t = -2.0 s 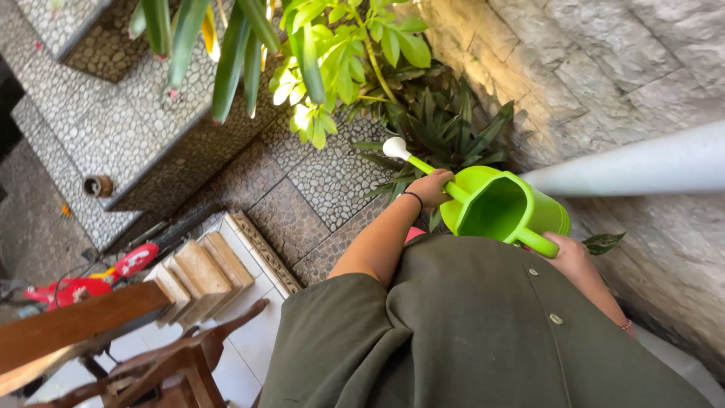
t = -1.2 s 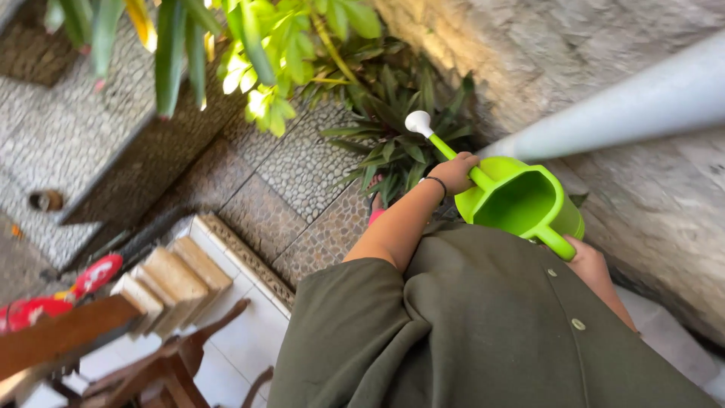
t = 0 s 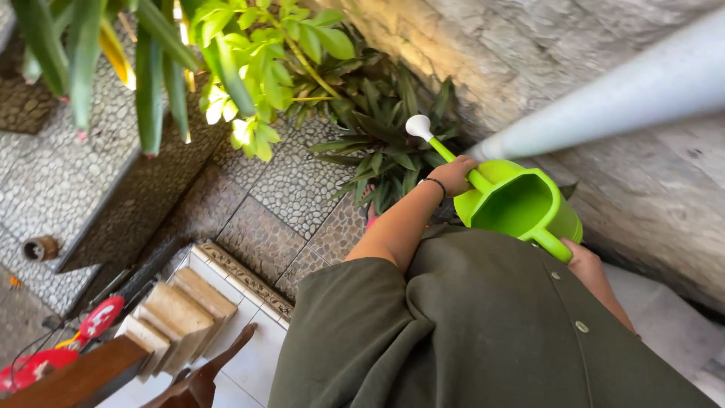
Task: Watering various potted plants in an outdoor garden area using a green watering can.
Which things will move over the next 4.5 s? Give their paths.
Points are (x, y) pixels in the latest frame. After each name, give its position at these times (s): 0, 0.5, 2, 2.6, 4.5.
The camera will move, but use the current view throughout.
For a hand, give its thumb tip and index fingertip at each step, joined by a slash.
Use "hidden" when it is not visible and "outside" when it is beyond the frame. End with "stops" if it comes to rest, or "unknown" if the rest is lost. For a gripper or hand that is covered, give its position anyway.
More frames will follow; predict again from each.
green watering can: (515, 206) (482, 200) (511, 207) (493, 216) hidden
left hand: (475, 186)/(476, 171) (440, 193)/(438, 180) (459, 204)/(459, 178) (349, 306)/(343, 300) (275, 306)/(271, 304)
right hand: (551, 258)/(553, 238) (519, 238)/(529, 235) (547, 244)/(554, 237) (516, 231)/(533, 230) unknown

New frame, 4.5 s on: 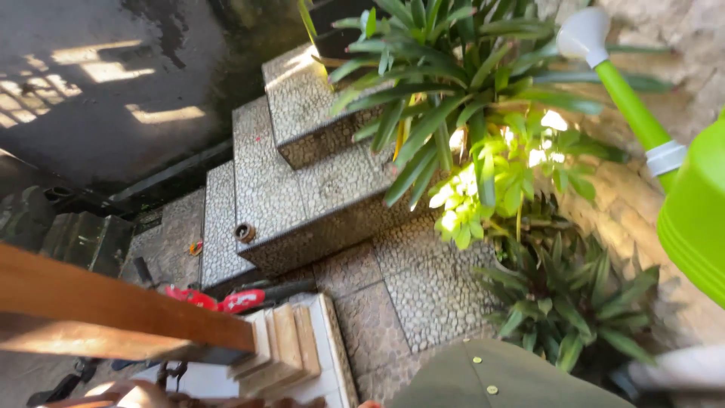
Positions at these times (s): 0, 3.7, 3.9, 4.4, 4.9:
green watering can: hidden hidden hidden outside (631, 392)
left hand: (387, 382)/(381, 380) (492, 238)/(503, 228) (451, 226)/(516, 271) (482, 256)/(519, 322) (495, 269)/(505, 303)

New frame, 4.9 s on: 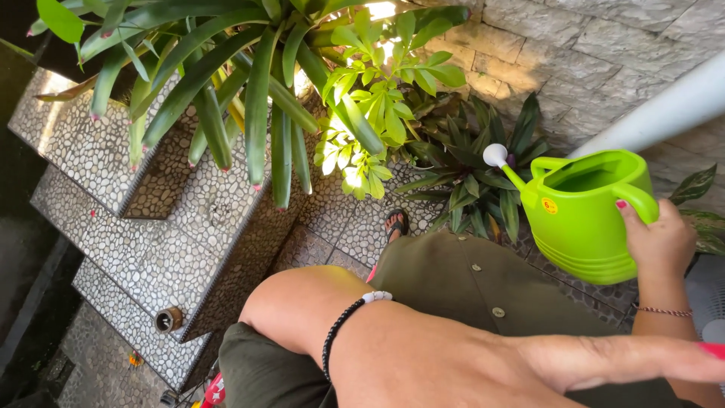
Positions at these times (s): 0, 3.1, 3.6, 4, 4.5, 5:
green watering can: (585, 215) hidden hidden hidden (599, 216) (577, 185)
left hand: outside (284, 128)/(296, 107) (292, 124)/(302, 103) (355, 132)/(362, 110) (492, 185)/(494, 165) (530, 165)/(528, 148)

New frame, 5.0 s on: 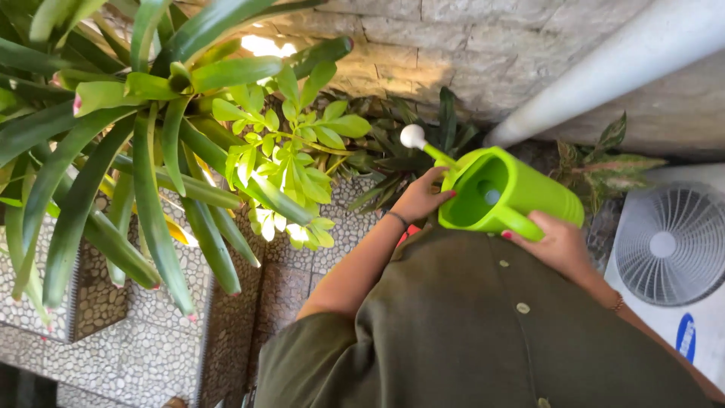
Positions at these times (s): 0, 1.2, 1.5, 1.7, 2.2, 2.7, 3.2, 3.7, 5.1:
green watering can: (504, 197) (514, 211) (566, 233) (586, 246) (492, 237) (425, 253) (484, 264) (632, 285) (494, 186)
left hand: (455, 190)/(449, 166) (474, 196)/(462, 196) (534, 205)/(522, 202) (560, 216)/(546, 208) (451, 218)/(443, 212) (382, 240)/(377, 234) (448, 241)/(438, 231) (621, 262)/(604, 242) (461, 179)/(447, 176)
right hand: (508, 233)/(533, 234) (525, 250)/(543, 242) (572, 270)/(588, 271) (589, 288)/(601, 294) (490, 274)/(509, 266) (425, 289)/(443, 282) (487, 304)/(497, 294) (627, 345)/(641, 323) (527, 232)/(522, 210)

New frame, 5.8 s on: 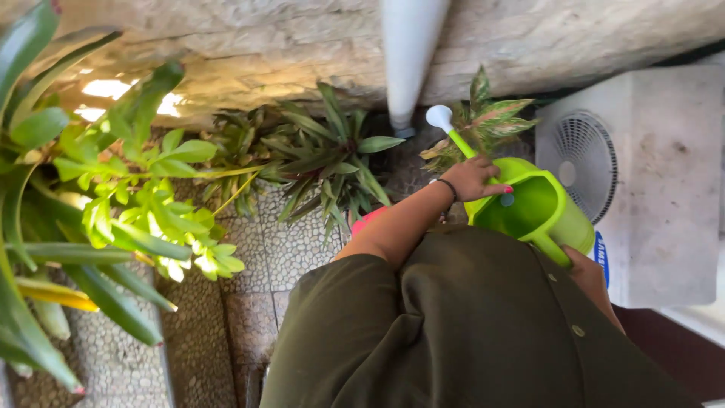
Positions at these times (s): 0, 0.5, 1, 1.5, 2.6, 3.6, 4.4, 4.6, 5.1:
green watering can: (528, 209) (529, 203) (386, 173) (408, 177) (485, 185) (441, 188) (479, 189) (450, 188) (399, 200)
left hand: (508, 189)/(498, 178) (509, 184)/(497, 178) (351, 181)/(343, 180) (369, 175)/(361, 174) (464, 177)/(449, 177) (408, 179)/(400, 181) (451, 186)/(441, 191) (416, 194)/(408, 198) (364, 206)/(359, 209)
right hand: (553, 266)/(549, 253) (557, 256)/(558, 250) (421, 203)/(411, 183) (456, 215)/(439, 193) (529, 232)/(527, 224) (488, 230)/(476, 209) (514, 221)/(525, 217) (484, 219)/(489, 206) (433, 227)/(430, 214)

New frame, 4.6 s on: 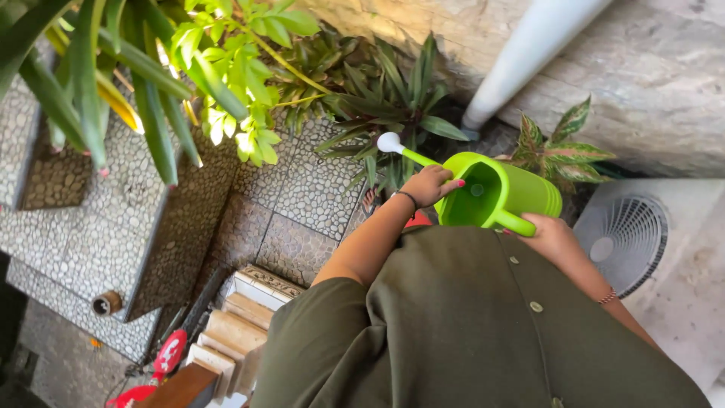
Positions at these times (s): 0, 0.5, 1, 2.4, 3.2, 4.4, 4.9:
green watering can: (495, 194) (443, 181) (456, 214) (494, 240) (557, 277) (450, 210) (442, 188)
left hand: (463, 182)/(450, 184) (410, 169)/(402, 172) (438, 186)/(435, 186) (484, 213)/(474, 204) (552, 252)/(535, 244) (394, 186)/(407, 168) (332, 169)/(338, 156)
right hand: (509, 235)/(520, 227) (459, 220)/(463, 208) (467, 276)/(473, 254) (496, 296)/(501, 277) (552, 327)/(567, 309) (453, 235)/(470, 261) (450, 207)/(470, 218)

